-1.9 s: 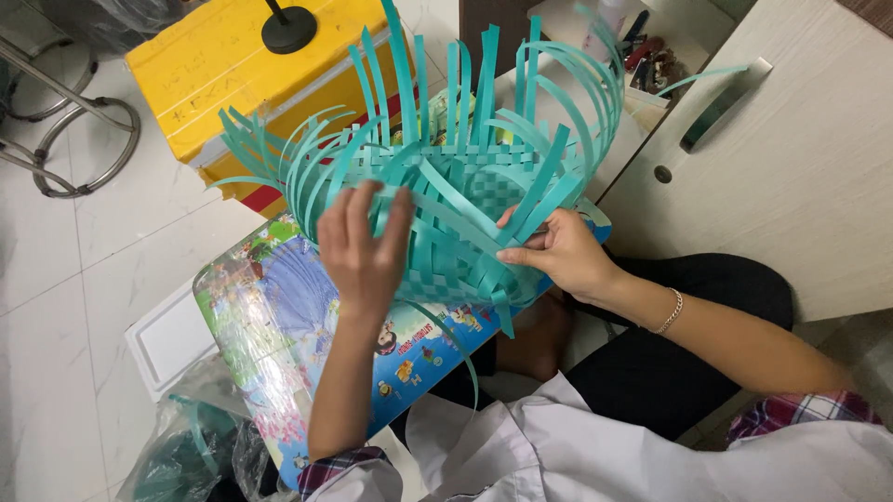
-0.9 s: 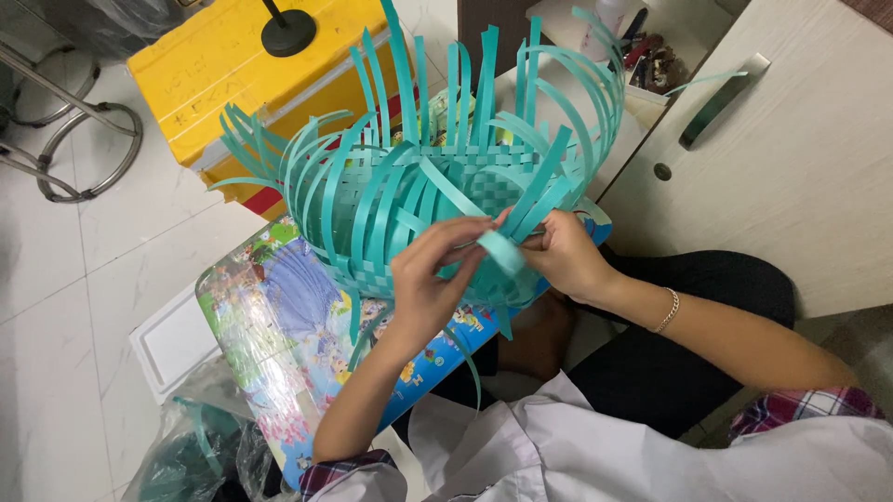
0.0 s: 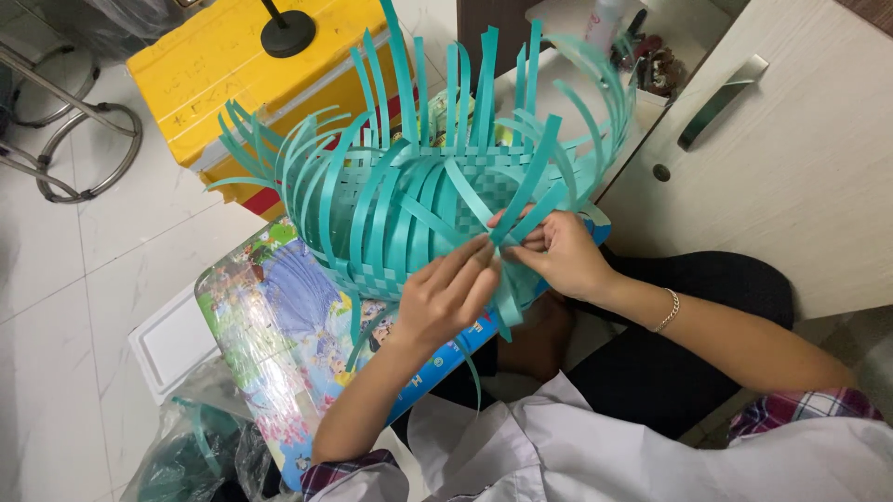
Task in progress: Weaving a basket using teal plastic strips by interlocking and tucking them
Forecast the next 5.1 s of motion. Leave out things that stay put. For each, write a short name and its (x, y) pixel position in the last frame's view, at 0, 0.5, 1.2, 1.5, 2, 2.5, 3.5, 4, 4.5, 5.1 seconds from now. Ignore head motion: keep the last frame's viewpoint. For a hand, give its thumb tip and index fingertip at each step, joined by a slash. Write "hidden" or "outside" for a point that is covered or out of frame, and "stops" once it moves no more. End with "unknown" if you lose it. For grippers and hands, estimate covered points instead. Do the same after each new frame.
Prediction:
teal woven plastic-strip basket: (446, 209) (448, 208) (205, 387) (187, 388) (314, 253) (367, 244) (363, 250) (364, 248) (356, 250) (355, 257)
left hand: (494, 254)/(492, 270) (491, 245)/(478, 259) (254, 419)/(249, 413) (254, 424)/(260, 406) (371, 322)/(373, 326) (403, 292)/(414, 302) (413, 276)/(419, 291) (399, 290)/(397, 294) (411, 282)/(403, 302) (378, 266)/(382, 259)
right hand: (505, 252)/(495, 223) (495, 256)/(485, 225) (284, 407)/(274, 389) (273, 397)/(253, 388) (426, 291)/(422, 275) (484, 270)/(481, 259) (458, 283)/(455, 258) (484, 280)/(484, 272) (447, 295)/(435, 278) (437, 309)/(425, 293)

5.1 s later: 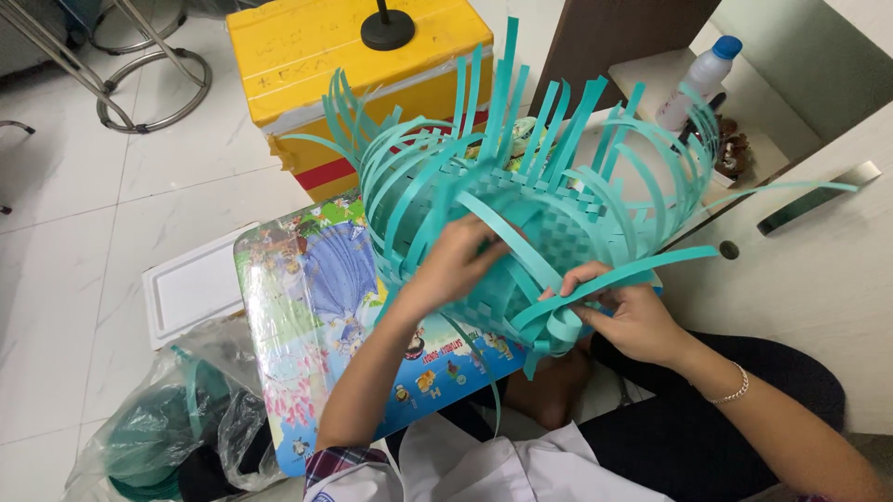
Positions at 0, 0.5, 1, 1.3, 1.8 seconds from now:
teal woven plastic-strip basket: (508, 237) (523, 236) (532, 232) (534, 236) (523, 240)
left hand: (512, 252)/(517, 247) (476, 220)/(484, 209) (420, 196)/(427, 183) (396, 209)/(398, 192) (374, 228)/(373, 233)
right hand: (558, 306)/(552, 288) (566, 304)/(557, 259) (573, 298)/(572, 237) (576, 292)/(580, 229) (845, 426)/(849, 463)

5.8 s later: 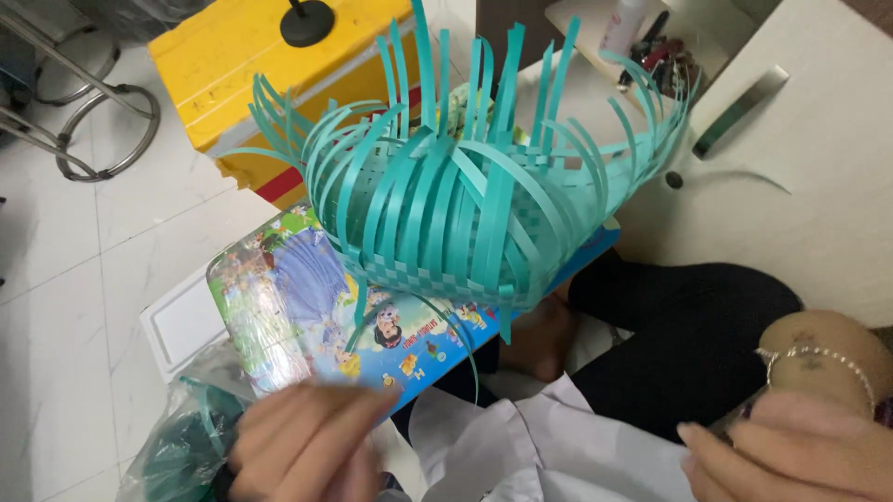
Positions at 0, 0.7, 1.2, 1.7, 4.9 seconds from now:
teal woven plastic-strip basket: (460, 209) (462, 239) (456, 237) (448, 239) (456, 253)
left hand: (394, 377)/(419, 361) (483, 310)/(478, 302) (509, 312)/(506, 309) (509, 303)/(509, 303) (507, 325)/(497, 320)
right hand: (800, 490)/(779, 495) (511, 305)/(513, 280) (491, 308)/(493, 297) (509, 284)/(501, 275) unknown

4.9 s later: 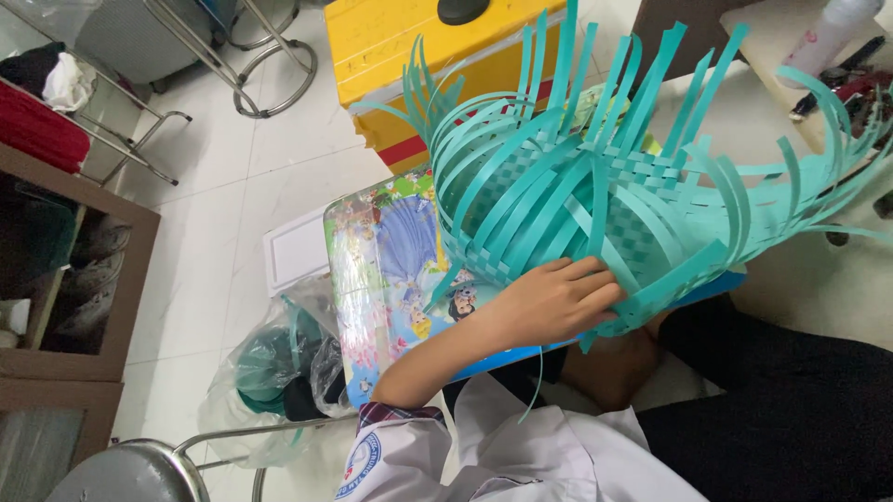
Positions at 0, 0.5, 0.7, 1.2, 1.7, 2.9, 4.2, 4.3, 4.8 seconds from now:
teal woven plastic-strip basket: (579, 216) (578, 219) (568, 210) (560, 209) (559, 202) (571, 207) stops
left hand: (617, 308)/(607, 299) (614, 310)/(602, 303) (606, 298)/(598, 289) (599, 288)/(598, 279) (594, 253)/(589, 246) (595, 293)/(583, 274) (589, 255)/(576, 239) (600, 259)/(593, 238) (617, 254)/(598, 262)

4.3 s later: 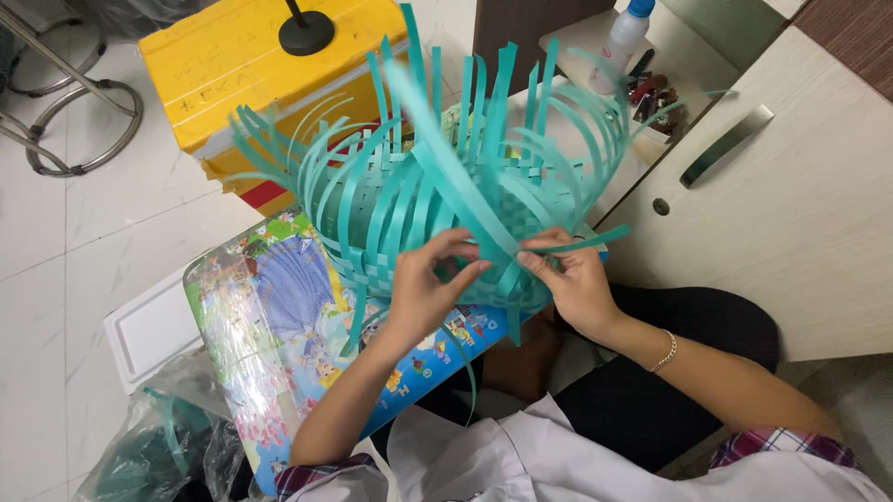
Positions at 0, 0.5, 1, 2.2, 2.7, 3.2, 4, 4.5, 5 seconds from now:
teal woven plastic-strip basket: (453, 216) (450, 217) (463, 217) (462, 217) (463, 213) stops
left hand: (486, 264)/(475, 245) (499, 257)/(485, 268) (507, 261)/(509, 259) (499, 256)/(508, 241) (474, 251)/(475, 238) (486, 238)/(456, 205) (443, 219)/(431, 195) (430, 210)/(313, 184) (505, 265)/(495, 254)
right hand: (521, 253)/(513, 247) (523, 250)/(517, 246) (534, 239)/(529, 235) (526, 246)/(525, 259) (543, 240)/(559, 262) (558, 221)/(562, 228) (546, 231)/(549, 240) (541, 230)/(547, 253) (530, 244)/(541, 275)

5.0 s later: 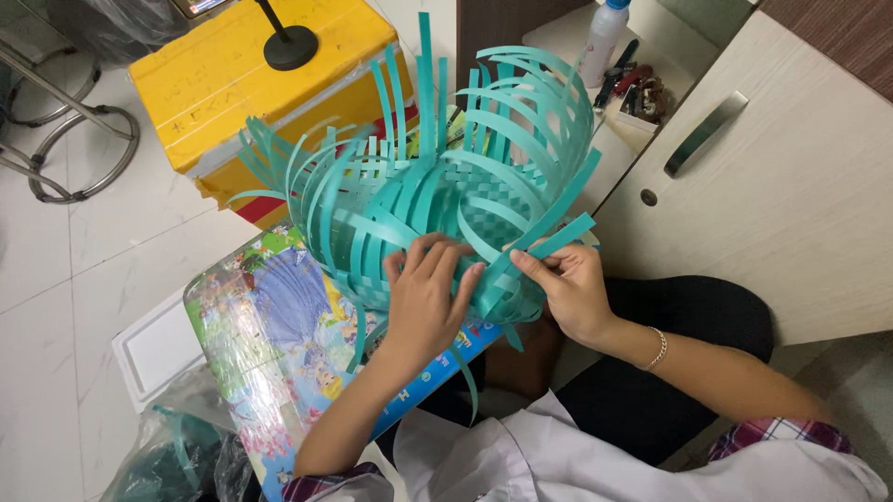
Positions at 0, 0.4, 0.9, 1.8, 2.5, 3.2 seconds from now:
left hand: (483, 268)/(474, 258) (485, 268)/(474, 271) (469, 253)/(460, 257) (486, 266)/(468, 285) (473, 255)/(465, 266) (493, 262)/(479, 288)
right hand: (506, 246)/(519, 276) (503, 262)/(501, 259) (509, 263)/(511, 258) (494, 270)/(503, 243) (510, 246)/(512, 243) (503, 262)/(502, 256)

